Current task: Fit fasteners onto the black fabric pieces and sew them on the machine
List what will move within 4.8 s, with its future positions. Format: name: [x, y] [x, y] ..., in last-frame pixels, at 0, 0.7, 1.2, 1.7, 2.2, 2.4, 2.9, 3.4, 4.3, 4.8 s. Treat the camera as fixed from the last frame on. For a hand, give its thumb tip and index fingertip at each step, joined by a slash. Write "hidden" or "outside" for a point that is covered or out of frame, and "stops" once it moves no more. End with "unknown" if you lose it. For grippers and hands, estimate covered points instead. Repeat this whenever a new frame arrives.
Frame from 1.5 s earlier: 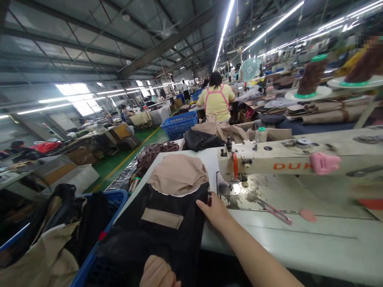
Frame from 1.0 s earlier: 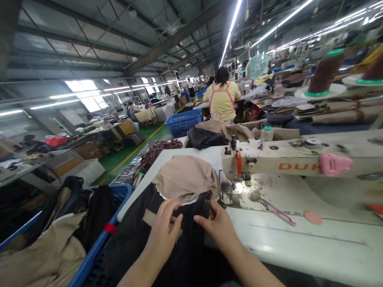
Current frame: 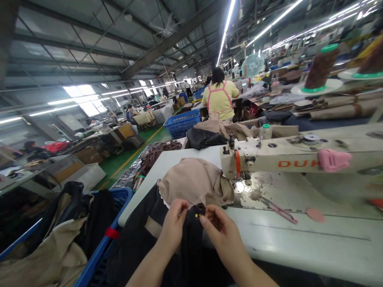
black and beige fabric piece: [172, 207] [174, 207] [170, 209] [170, 210] [169, 209] [168, 210] [167, 212] [167, 214] [171, 214] [172, 214]
left hand: [189, 207]/[191, 209] [193, 205]/[197, 212] [199, 220]/[206, 211] [193, 213]/[202, 217] [189, 218]/[197, 215] [190, 223]/[200, 214] [197, 226]/[203, 211] [198, 228]/[203, 214] [204, 229]/[212, 219] [204, 224]/[214, 227]
right hand: [201, 215]/[200, 212] [209, 208]/[207, 202] [204, 200]/[205, 210] [203, 202]/[202, 205] [200, 213]/[197, 211] [202, 212]/[200, 214] [202, 213]/[198, 210] [203, 212]/[205, 219] [209, 222]/[212, 227] [208, 232]/[215, 229]

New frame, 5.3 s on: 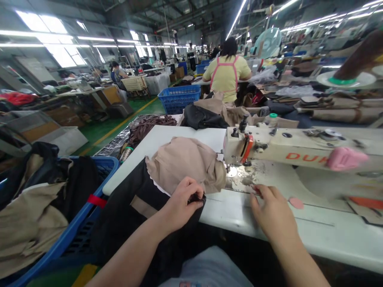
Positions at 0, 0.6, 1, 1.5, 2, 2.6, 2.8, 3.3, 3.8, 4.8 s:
pink thread snips: [259, 192] [242, 197] [218, 209] [218, 204] [217, 204] [216, 204] [220, 202] [217, 206] [229, 201] [218, 211]
right hand: [253, 193]/[252, 189] [251, 199]/[245, 196] [216, 207]/[219, 217] [216, 205]/[219, 215] [217, 204]/[221, 213] [217, 206]/[219, 216] [221, 204]/[221, 211] [216, 208]/[216, 208] [220, 198]/[224, 206] [212, 204]/[203, 202]

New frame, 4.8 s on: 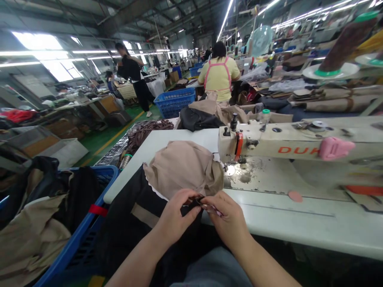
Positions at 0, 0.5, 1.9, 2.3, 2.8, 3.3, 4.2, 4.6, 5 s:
pink thread snips: [215, 210] [216, 204] [229, 209] [262, 199] [265, 197] stops
pink round disc: [295, 195] [295, 195] [295, 195] [295, 195] [295, 195] [295, 195] [297, 197] [290, 198] [215, 210]
left hand: [198, 207]/[200, 198] [196, 197]/[199, 195] [194, 205]/[199, 207] [200, 216]/[208, 215] [201, 219]/[209, 216] [198, 218]/[205, 219] [198, 220]/[207, 217] [194, 212]/[199, 213] [196, 215]/[201, 215]
right hand: [210, 204]/[201, 203] [206, 197]/[203, 196] [223, 204]/[220, 203] [257, 200]/[258, 191] [215, 211]/[208, 209] [213, 213]/[208, 213] [290, 192]/[293, 192] [285, 193]/[287, 195] [219, 213]/[218, 206]

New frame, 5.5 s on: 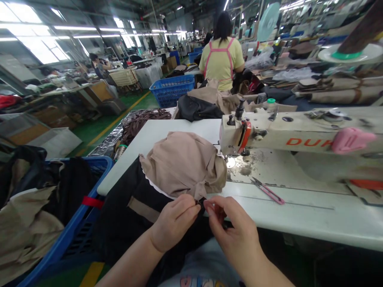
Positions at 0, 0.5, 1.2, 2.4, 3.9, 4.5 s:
left hand: [197, 211]/[203, 210] [196, 212]/[202, 210] [191, 209]/[199, 209] [189, 209]/[196, 208] stops
right hand: [212, 207]/[207, 204] [212, 209]/[207, 206] [218, 204]/[215, 203] [207, 207]/[205, 207] [203, 207]/[203, 209] [201, 208]/[202, 211]

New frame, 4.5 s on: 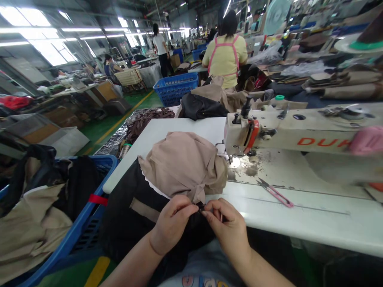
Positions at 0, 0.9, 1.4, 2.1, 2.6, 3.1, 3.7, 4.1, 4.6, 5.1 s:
right hand: [205, 209]/[205, 212] [220, 206]/[212, 200] [209, 204]/[209, 210] [206, 205]/[207, 212] [203, 203]/[209, 211] [202, 204]/[207, 209] [217, 201]/[212, 201] [211, 207]/[209, 200] [209, 207]/[205, 203] [208, 208]/[204, 206]

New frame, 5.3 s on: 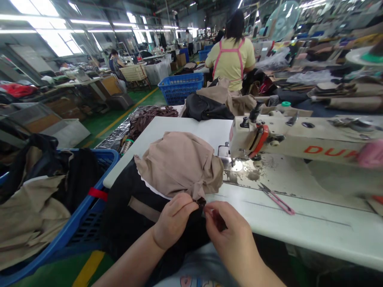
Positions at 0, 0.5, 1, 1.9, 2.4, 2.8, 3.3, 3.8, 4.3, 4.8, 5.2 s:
black and beige fabric piece: [163, 193] [163, 193] [163, 193] [164, 193] [165, 194] [165, 196] [165, 195] [165, 194] [165, 198] [161, 224] [154, 261]
pink thread snips: [278, 200] [278, 200] [278, 200] [278, 200] [281, 200] [289, 189] [295, 197] stops
pink round disc: [208, 210] [207, 208] [235, 196] [286, 190] [296, 190] stops
left hand: [190, 208]/[199, 208] [190, 209]/[200, 208] [191, 206]/[199, 206] [192, 203]/[196, 201] [192, 201]/[196, 199] [194, 199]/[195, 195] [182, 200]/[186, 192] [176, 196]/[183, 192] [166, 187]/[175, 189] [157, 188]/[166, 189] [178, 216]/[192, 202]
right hand: [212, 212]/[206, 210] [210, 211]/[206, 209] [235, 195]/[236, 196] [288, 186]/[287, 191] [277, 197]/[280, 192] [276, 197]/[273, 192] [218, 207]/[208, 203] [214, 203]/[206, 200] [213, 192]/[204, 194] [209, 201]/[218, 215] [202, 219]/[199, 236]

